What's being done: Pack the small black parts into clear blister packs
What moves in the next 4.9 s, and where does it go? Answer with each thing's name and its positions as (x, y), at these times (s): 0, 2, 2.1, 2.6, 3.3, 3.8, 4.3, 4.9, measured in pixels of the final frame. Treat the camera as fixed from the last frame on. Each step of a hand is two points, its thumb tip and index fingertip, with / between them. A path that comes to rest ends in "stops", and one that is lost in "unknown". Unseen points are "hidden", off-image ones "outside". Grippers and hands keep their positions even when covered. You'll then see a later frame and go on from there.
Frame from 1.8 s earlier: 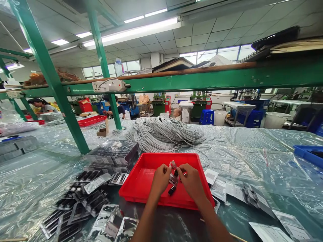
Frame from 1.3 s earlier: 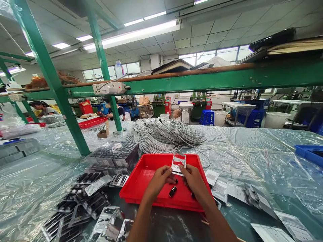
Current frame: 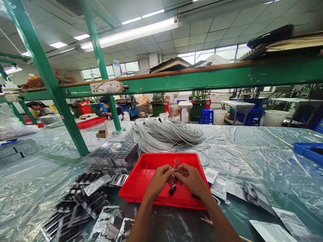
clear blister pack with white card: (175, 169) (130, 236) stops
thin wooden stick: (208, 221) outside outside outside outside outside outside outside
right hand: (175, 173)/(176, 174) outside outside outside outside outside outside outside

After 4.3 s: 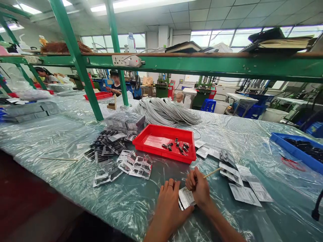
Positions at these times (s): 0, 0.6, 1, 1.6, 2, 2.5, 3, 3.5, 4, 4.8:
clear blister pack with white card: (186, 198) (185, 200) (189, 197) (191, 196) (190, 196) (173, 177) (168, 142) (172, 142) (168, 136) (176, 136)
thin wooden stick: (208, 175) (202, 180) (210, 171) (213, 174) (207, 176) (195, 174) (184, 172) stops
left hand: (191, 210)/(182, 187) (190, 206)/(185, 192) (193, 208)/(184, 189) (193, 202)/(188, 190) (193, 203)/(188, 191) (175, 172)/(172, 168) (171, 132)/(171, 137) (177, 133)/(176, 140) (170, 131)/(170, 134) (176, 132)/(176, 137)
right hand: (195, 165)/(195, 184) (187, 171)/(190, 190) (195, 167)/(199, 185) (198, 164)/(199, 181) (193, 170)/(198, 187) (188, 165)/(186, 165) (173, 133)/(171, 138) (175, 135)/(179, 142) (178, 135)/(181, 136) (177, 133)/(178, 133)

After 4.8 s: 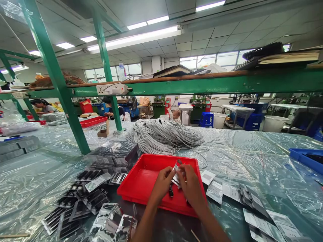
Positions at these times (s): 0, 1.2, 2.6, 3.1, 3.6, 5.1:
clear blister pack with white card: (177, 175) (178, 167) outside stops
clear blister pack with white card: (215, 192) (215, 192) (215, 192) (215, 191) outside outside
thin wooden stick: (195, 236) (195, 236) (195, 236) hidden hidden outside
right hand: (178, 170)/(179, 169) (179, 169)/(180, 176) outside/(208, 240) (225, 203)/(220, 205) outside outside

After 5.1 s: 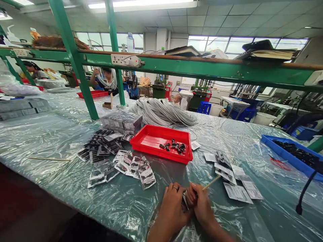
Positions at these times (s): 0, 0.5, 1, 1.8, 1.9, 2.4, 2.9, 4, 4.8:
clear blister pack with white card: (186, 200) (192, 200) (192, 199) (199, 199) (199, 197) (173, 157) (172, 139) (171, 137) (169, 137)
thin wooden stick: (210, 183) (215, 173) (215, 182) (226, 184) (222, 178) (195, 181) stops
left hand: (190, 209)/(188, 192) (198, 208)/(190, 191) (197, 207)/(190, 193) (203, 209)/(195, 191) (203, 211)/(194, 190) (171, 150)/(173, 153) (175, 129)/(174, 135) (171, 131)/(169, 137) (169, 130)/(167, 137)
right hand: (191, 182)/(195, 198) (197, 172)/(201, 184) (198, 182)/(203, 196) (208, 180)/(213, 196) (211, 178)/(215, 191) (174, 150)/(176, 158) (173, 131)/(173, 133) (174, 133)/(173, 136) (177, 133)/(176, 136)

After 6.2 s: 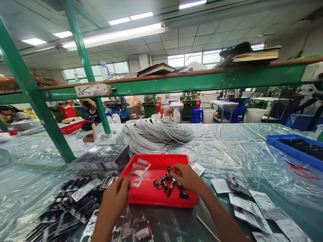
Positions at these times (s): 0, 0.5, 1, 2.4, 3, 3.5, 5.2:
clear blister pack with white card: (138, 172) outside stops
clear blister pack with white card: (221, 186) (218, 195) outside outside outside outside (173, 218)
thin wooden stick: (207, 229) (207, 229) (207, 229) (199, 238) (212, 223) outside hidden
right hand: (175, 169)/(174, 170) (225, 211)/(212, 204) outside outside outside outside unknown

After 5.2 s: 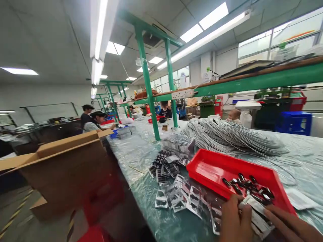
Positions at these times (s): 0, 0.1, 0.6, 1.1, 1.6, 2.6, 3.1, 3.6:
clear blister pack with white card: (256, 216) (245, 195) (236, 175) (237, 176) (235, 172) (241, 170) (237, 169) (237, 166)
left hand: (247, 208)/(246, 203) (237, 186)/(237, 184) (239, 163)/(238, 167) (240, 164)/(237, 170) (236, 159)/(235, 165) (240, 165)/(239, 170) (238, 161)/(238, 166) (237, 162)/(237, 168)

